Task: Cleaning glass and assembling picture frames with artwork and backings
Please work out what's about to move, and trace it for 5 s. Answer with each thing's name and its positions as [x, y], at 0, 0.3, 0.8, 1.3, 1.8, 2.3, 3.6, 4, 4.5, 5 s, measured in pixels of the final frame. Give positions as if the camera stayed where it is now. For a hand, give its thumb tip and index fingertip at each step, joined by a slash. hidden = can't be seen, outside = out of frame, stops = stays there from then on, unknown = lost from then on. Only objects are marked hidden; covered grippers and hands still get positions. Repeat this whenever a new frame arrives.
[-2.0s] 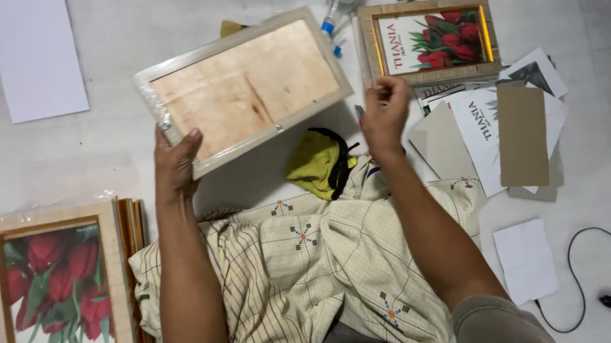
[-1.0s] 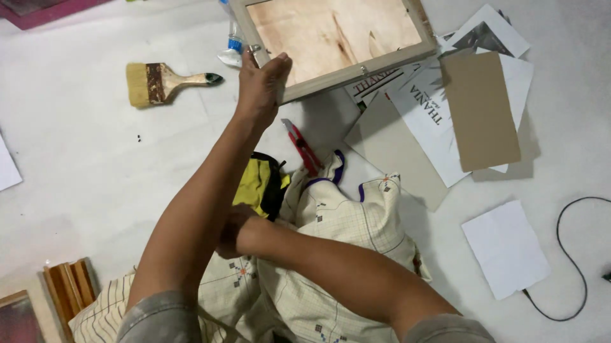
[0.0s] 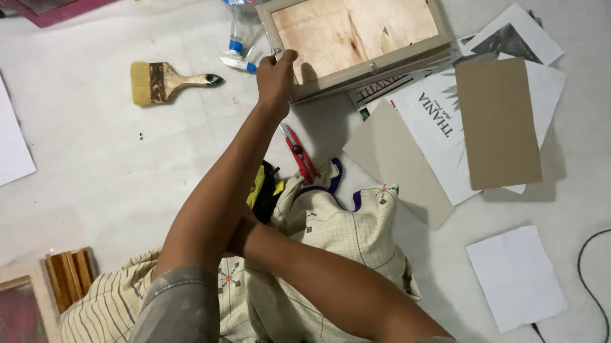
beige picture frame with stained plywood backing: [355, 30] [365, 43] stops
plastic-wrapped cream picture frame with tulip print: [21, 310] [21, 310] [21, 310] [21, 310] [21, 310] outside outside [112, 285] [201, 145] [215, 141]
yellow cloth with black trim: [264, 191] [264, 191] [281, 215] [313, 195] [328, 178] stops
left hand: [292, 54]/[287, 58] [286, 78]/[269, 73] [269, 202]/[265, 192] [181, 308]/[185, 288] outside outside outside outside [130, 173]/[115, 151] [168, 173]/[156, 154]
right hand: [217, 237]/[219, 228] [219, 240]/[223, 231] [252, 205]/[256, 193] [306, 193]/[313, 182] [243, 227]/[248, 210] [76, 249]/[79, 223] [32, 266]/[44, 236] [286, 158]/[262, 137] [297, 109]/[288, 96] [304, 121]/[307, 97]

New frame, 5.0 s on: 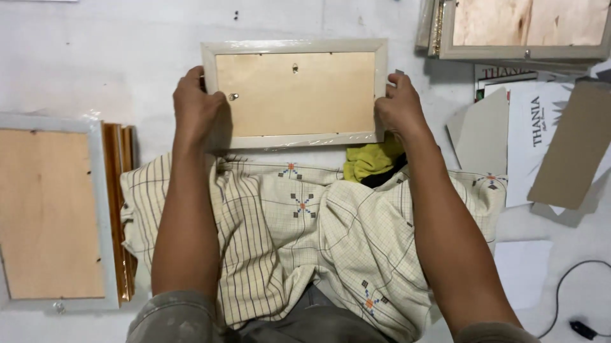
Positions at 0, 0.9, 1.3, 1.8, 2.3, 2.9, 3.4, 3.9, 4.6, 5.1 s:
plastic-wrapped cream picture frame with tulip print: [296, 94] [291, 105] [296, 104] [294, 110] [292, 122] [296, 123] [285, 116] [285, 114] [297, 116] [294, 118]
left hand: [217, 102]/[205, 73] [235, 103]/[228, 106] [233, 100]/[231, 103] [230, 109]/[230, 111] [231, 112]/[213, 98] [226, 104]/[221, 105] [223, 99]/[217, 99] [219, 98]/[215, 97] [231, 96]/[221, 96] [237, 105]/[215, 80]
right hand: [381, 105]/[389, 79] [385, 111]/[385, 87] [379, 132]/[373, 121] [378, 134]/[368, 117] [373, 140]/[367, 122] [292, 104]/[286, 93] [306, 90]/[306, 88] [316, 95]/[306, 85] [325, 97]/[322, 79] [316, 87]/[315, 87]

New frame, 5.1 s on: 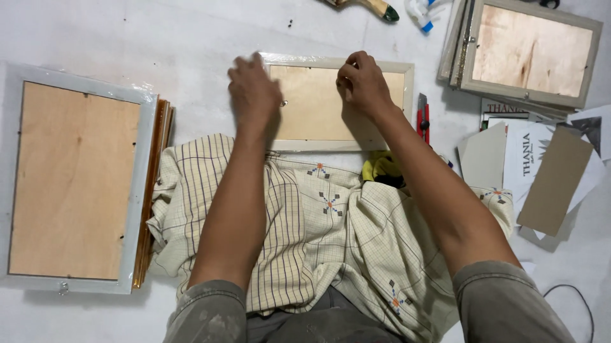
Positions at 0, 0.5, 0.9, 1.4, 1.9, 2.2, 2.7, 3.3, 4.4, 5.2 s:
plastic-wrapped cream picture frame with tulip print: [334, 104] [338, 110] [332, 110] [334, 109] [333, 107] [333, 110] [328, 109] [326, 105] [347, 120] [347, 125]
left hand: [273, 86]/[255, 59] [308, 84]/[302, 64] [309, 78]/[302, 71] [305, 67]/[303, 62] [318, 74]/[319, 70] [328, 96]/[325, 77] [329, 105]/[331, 88] [332, 78]/[331, 79] [337, 113]/[335, 108] [340, 111]/[331, 115]
right hand: [343, 81]/[343, 81] [340, 85]/[341, 84] [336, 87]/[339, 85] [336, 85]/[336, 85] [336, 84]/[337, 81] [336, 91]/[339, 81] [371, 130]/[368, 120] [350, 173]/[348, 148] [383, 112]/[382, 93] [377, 107]/[380, 107]

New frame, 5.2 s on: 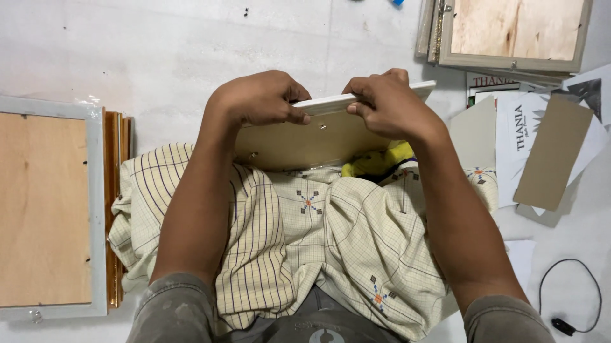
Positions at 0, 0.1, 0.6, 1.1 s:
left hand: [309, 117]/[301, 120] [309, 116]/[299, 120] [304, 116]/[291, 121] [304, 114]/[302, 107]
right hand: [352, 108]/[356, 107] [353, 109]/[354, 105] [347, 126]/[338, 109] [340, 125]/[340, 105]

